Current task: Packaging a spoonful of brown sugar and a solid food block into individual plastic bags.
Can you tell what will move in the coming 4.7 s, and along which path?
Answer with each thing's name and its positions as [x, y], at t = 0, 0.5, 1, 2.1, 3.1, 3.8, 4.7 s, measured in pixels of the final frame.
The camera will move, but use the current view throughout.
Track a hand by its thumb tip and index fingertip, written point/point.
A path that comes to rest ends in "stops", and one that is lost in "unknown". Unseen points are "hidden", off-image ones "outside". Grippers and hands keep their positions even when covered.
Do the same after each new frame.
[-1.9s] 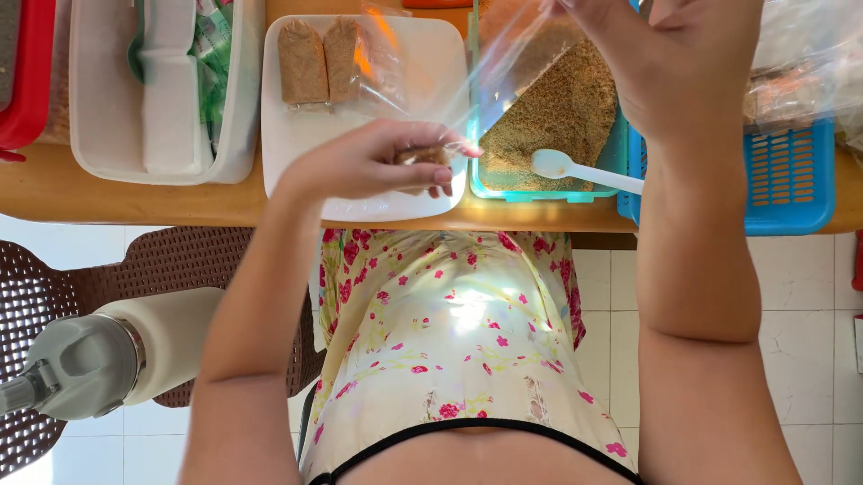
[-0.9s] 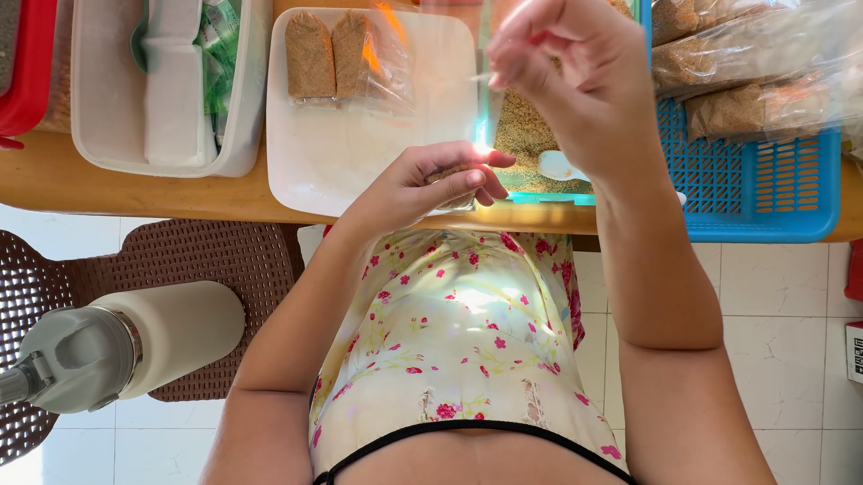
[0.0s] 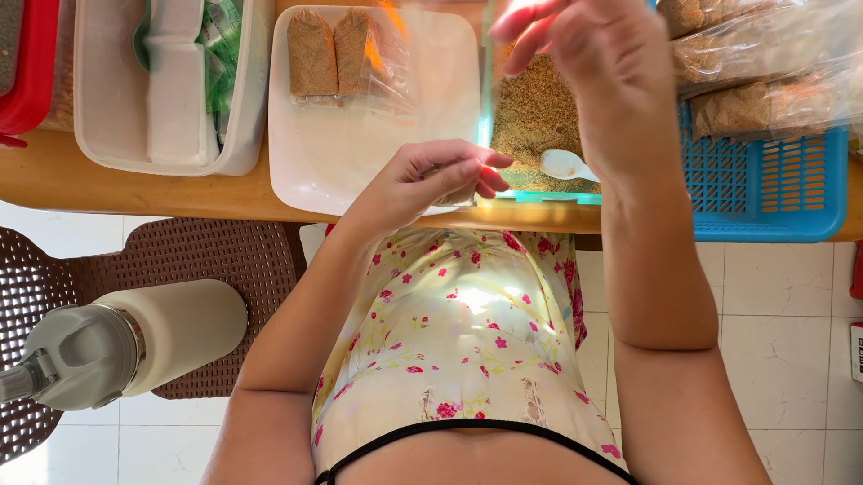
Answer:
clear plastic bag of brown sugar: [464, 178] [460, 164] [468, 198] [491, 133] [494, 157] [492, 156] [478, 158]
left hand: [476, 167]/[499, 171] [456, 130]/[510, 108] [475, 138]/[530, 120] [515, 148]/[509, 186] [480, 104]/[528, 87] [482, 116]/[522, 92] [448, 98]/[513, 98]
right hand: [554, 26]/[514, 13] [452, 214]/[444, 207] [454, 245]/[460, 242] [524, 139]/[604, 54] [475, 205]/[470, 164] [484, 184]/[466, 183] [498, 187]/[484, 179]

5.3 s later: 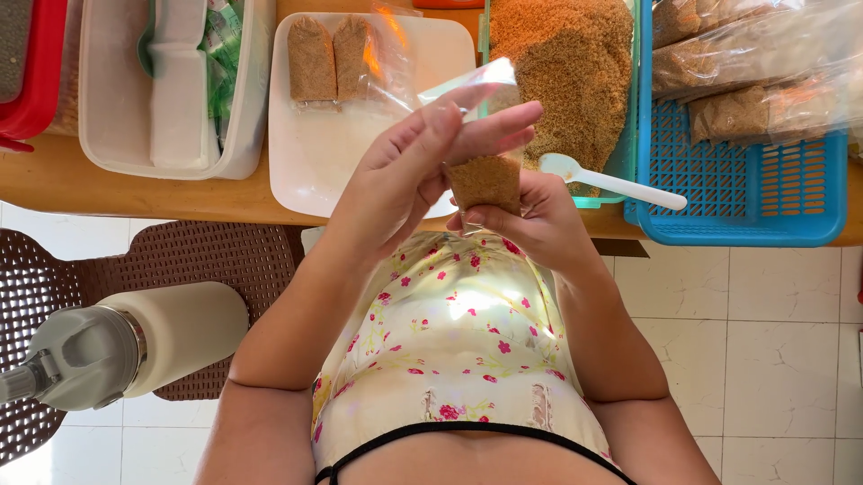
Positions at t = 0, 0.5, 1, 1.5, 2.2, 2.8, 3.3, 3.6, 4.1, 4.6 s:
clear plastic bag of brown sugar: [481, 172] [486, 182] [466, 169] [468, 170] [497, 165] [488, 181] [476, 181] [470, 181] [470, 184] [475, 176]
left hand: [454, 115]/[508, 99] [466, 125]/[523, 116] [432, 90]/[493, 71] [446, 105]/[487, 68] [504, 177]/[550, 135] [488, 146]/[537, 132] [479, 125]/[514, 97] [483, 125]/[525, 129] [481, 124]/[533, 118] [479, 119]/[530, 102]
right hand: [469, 218]/[466, 209] [466, 221]/[461, 227] [464, 227]/[438, 215] [485, 209]/[453, 221] [481, 205]/[489, 212] [459, 218]/[454, 219] [471, 208]/[444, 206] [462, 212]/[438, 220] [475, 197]/[451, 202] [452, 223]/[440, 215]

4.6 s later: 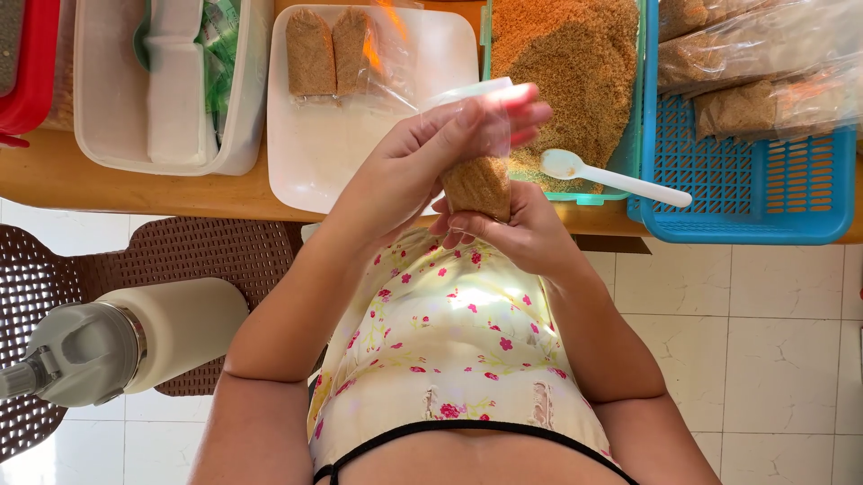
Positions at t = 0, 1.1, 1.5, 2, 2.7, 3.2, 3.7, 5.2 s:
left hand: [480, 114]/[533, 97] [440, 123]/[496, 106] [457, 139]/[506, 115] [478, 169]/[513, 124] [464, 142]/[511, 120] [481, 129]/[531, 126] [485, 129]/[533, 122] [480, 175]/[515, 173]
right hand: [453, 220]/[441, 212] [474, 206]/[449, 201] [479, 195]/[453, 202] [498, 184]/[471, 186] [485, 200]/[468, 190] [460, 206]/[453, 204] [484, 192]/[484, 216] [455, 218]/[454, 225]

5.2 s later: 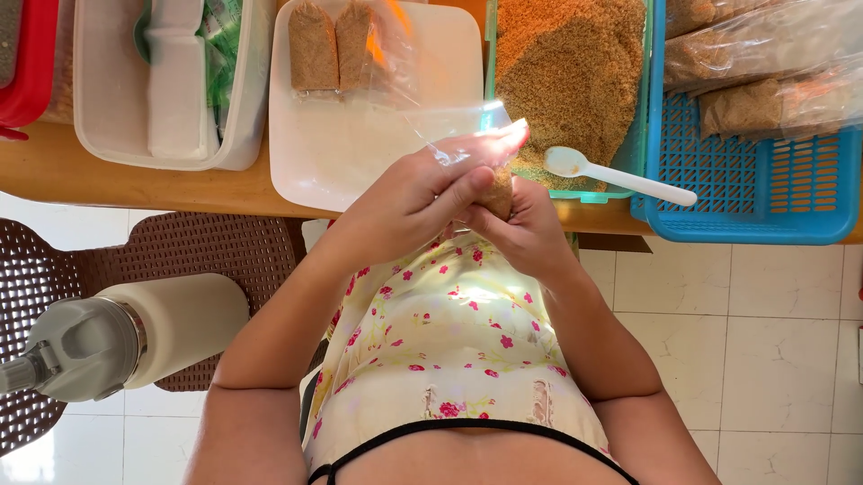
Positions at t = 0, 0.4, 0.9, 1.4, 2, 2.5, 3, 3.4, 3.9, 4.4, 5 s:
clear plastic bag of brown sugar: [494, 182] [482, 183] [474, 178] [459, 164] [472, 172] [475, 178] [482, 172] [477, 175] [471, 163] [469, 157] [463, 158]
left hand: [487, 173]/[522, 171] [484, 151]/[532, 137] [456, 118]/[523, 118] [428, 94]/[499, 94] [445, 110]/[516, 112] [459, 118]/[525, 118] [463, 120]/[527, 116] [457, 117]/[520, 117] [439, 105]/[510, 96] [427, 93]/[501, 83] [416, 87]/[489, 76]
right hand: [459, 216]/[458, 223] [458, 213]/[454, 216] [451, 229]/[441, 218] [474, 214]/[444, 216] [482, 200]/[470, 201] [489, 196]/[485, 203] [485, 185]/[472, 189] [502, 177]/[478, 191] [459, 213]/[467, 198] [459, 217]/[461, 199] [475, 209]/[470, 210]

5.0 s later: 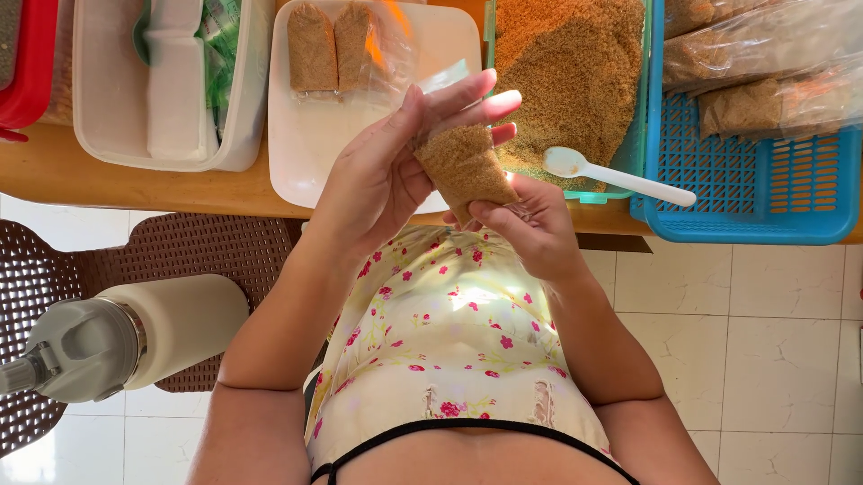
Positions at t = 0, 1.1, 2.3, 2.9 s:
clear plastic bag of brown sugar: [462, 159] [466, 164] [479, 188] [478, 103]
left hand: [415, 89]/[488, 77] [434, 106]/[507, 94] [503, 218]/[521, 216] [460, 132]/[423, 147]
right hand: [475, 210]/[470, 211] [453, 228]/[472, 223] [551, 110]/[509, 97] [635, 77]/[623, 75]

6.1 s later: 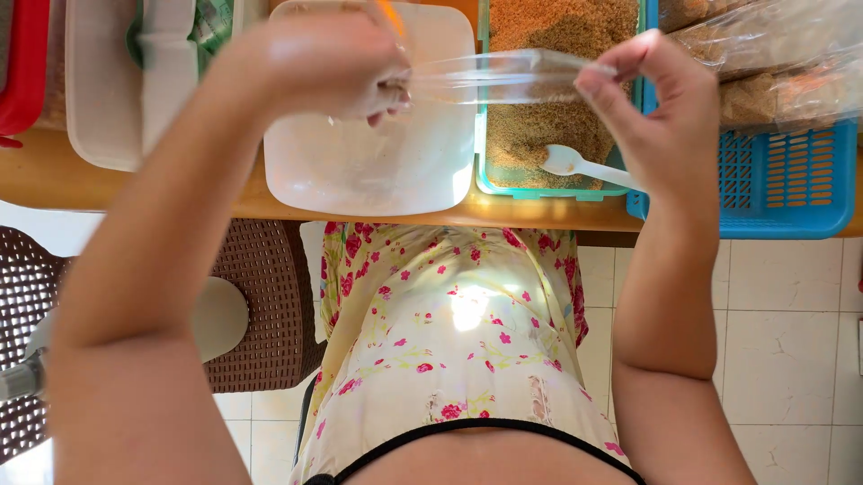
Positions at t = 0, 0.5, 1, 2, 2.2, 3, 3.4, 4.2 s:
clear plastic bag of brown sugar: [438, 84] [434, 129] [429, 147] [419, 138] [436, 153] [454, 168] stops
left hand: [388, 98]/[378, 118] [454, 168]/[474, 146] [452, 157]/[478, 136] [387, 89]/[454, 61] [391, 81]/[468, 59] [402, 97]/[487, 76] [432, 119]/[485, 87] [397, 81]/[456, 43]

